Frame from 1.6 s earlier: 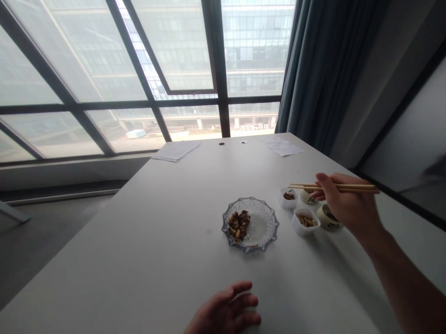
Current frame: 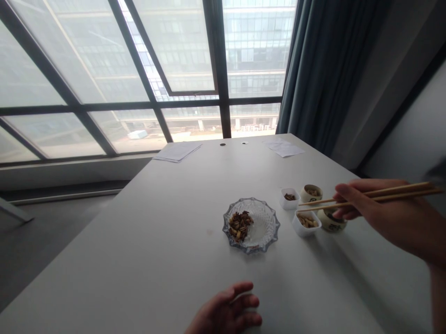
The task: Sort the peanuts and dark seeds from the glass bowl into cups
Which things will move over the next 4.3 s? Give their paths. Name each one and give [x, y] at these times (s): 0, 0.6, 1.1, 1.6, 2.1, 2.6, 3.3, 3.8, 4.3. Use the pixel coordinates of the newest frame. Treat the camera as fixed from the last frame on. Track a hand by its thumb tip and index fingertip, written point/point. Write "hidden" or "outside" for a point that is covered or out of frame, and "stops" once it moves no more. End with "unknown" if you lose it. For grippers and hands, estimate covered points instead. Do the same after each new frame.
pair of wooden chopsticks: [369, 199] [283, 229] [279, 226] [369, 204] [312, 213] [275, 228] [275, 229] [295, 218] [366, 179]
right hand: [336, 188]/[335, 199] [268, 229]/[273, 241] [267, 220]/[270, 236] [346, 193]/[345, 202] [290, 209]/[290, 218] [261, 230]/[264, 240] [260, 229]/[264, 241] [277, 215]/[278, 227] [347, 170]/[345, 175]

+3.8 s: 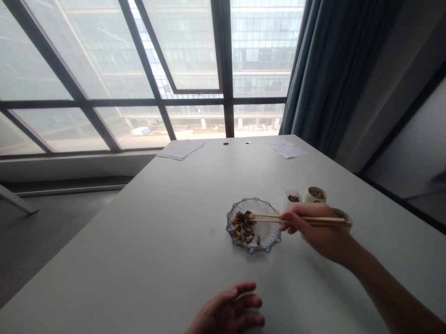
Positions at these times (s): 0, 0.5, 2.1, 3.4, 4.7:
pair of wooden chopsticks: [301, 220] [374, 183] hidden [357, 194] [304, 217]
brown oval seed: [259, 240] [259, 240] [259, 240] [259, 240] [259, 225]
right hand: [283, 216]/[283, 228] [354, 173]/[352, 178] unknown

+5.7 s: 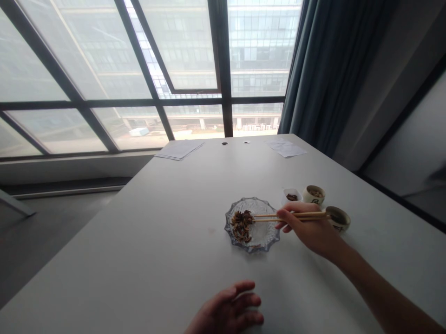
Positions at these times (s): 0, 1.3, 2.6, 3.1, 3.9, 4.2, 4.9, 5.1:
pair of wooden chopsticks: [291, 217] [311, 209] [325, 201] [285, 225] [361, 190] [318, 209] [285, 231] [300, 219]
right hand: [277, 211]/[279, 224] [294, 200]/[294, 212] [306, 190]/[304, 199] [273, 222]/[275, 235] [335, 174]/[331, 184] [299, 201]/[299, 209] [272, 227]/[277, 241] [286, 213]/[286, 225]

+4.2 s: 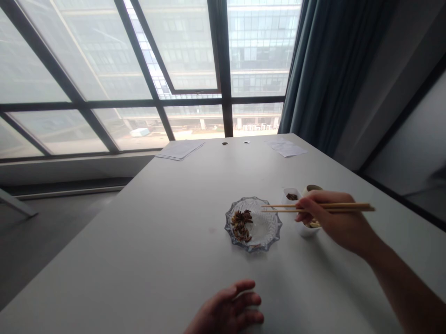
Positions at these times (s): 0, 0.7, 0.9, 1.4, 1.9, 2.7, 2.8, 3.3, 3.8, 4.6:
pair of wooden chopsticks: [318, 208] [285, 230] [300, 217] [350, 187] [292, 230] [288, 230] [283, 231] [302, 215] [342, 191] [272, 223]
right hand: [298, 200]/[298, 208] [271, 226]/[276, 240] [285, 212]/[286, 223] [331, 173]/[327, 182] [280, 229]/[287, 243] [276, 225]/[280, 242] [273, 228]/[277, 244] [288, 205]/[289, 221] [322, 178]/[323, 188] [262, 223]/[262, 230]

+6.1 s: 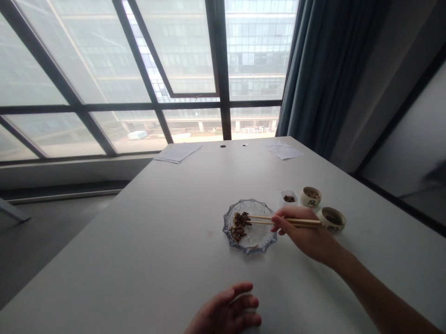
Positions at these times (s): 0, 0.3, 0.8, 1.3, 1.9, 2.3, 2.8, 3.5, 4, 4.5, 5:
pair of wooden chopsticks: [285, 221] [281, 223] [335, 195] [290, 215] [285, 217] [290, 213] [295, 211] [295, 214] [283, 222] [337, 196] [280, 224]
right hand: [273, 217]/[274, 228] [270, 217]/[271, 230] [317, 182]/[315, 192] [278, 209]/[279, 217] [274, 210]/[273, 219] [277, 205]/[275, 215] [284, 200]/[282, 210] [283, 206]/[283, 218] [273, 213]/[270, 223] [317, 185]/[313, 193] [270, 217]/[269, 228]

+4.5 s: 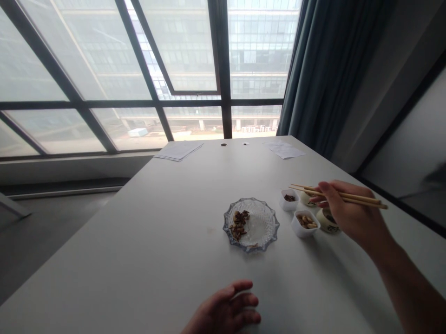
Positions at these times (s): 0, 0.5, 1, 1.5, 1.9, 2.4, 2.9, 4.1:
pair of wooden chopsticks: [338, 196] [281, 222] [281, 221] [281, 224] [327, 201] [307, 209] [310, 203] [302, 204]
right hand: [319, 184]/[314, 192] [270, 216]/[269, 227] [271, 213]/[269, 224] [269, 214]/[269, 229] [308, 187]/[304, 195] [292, 197]/[288, 207] [296, 195]/[297, 206] [290, 195]/[295, 209]

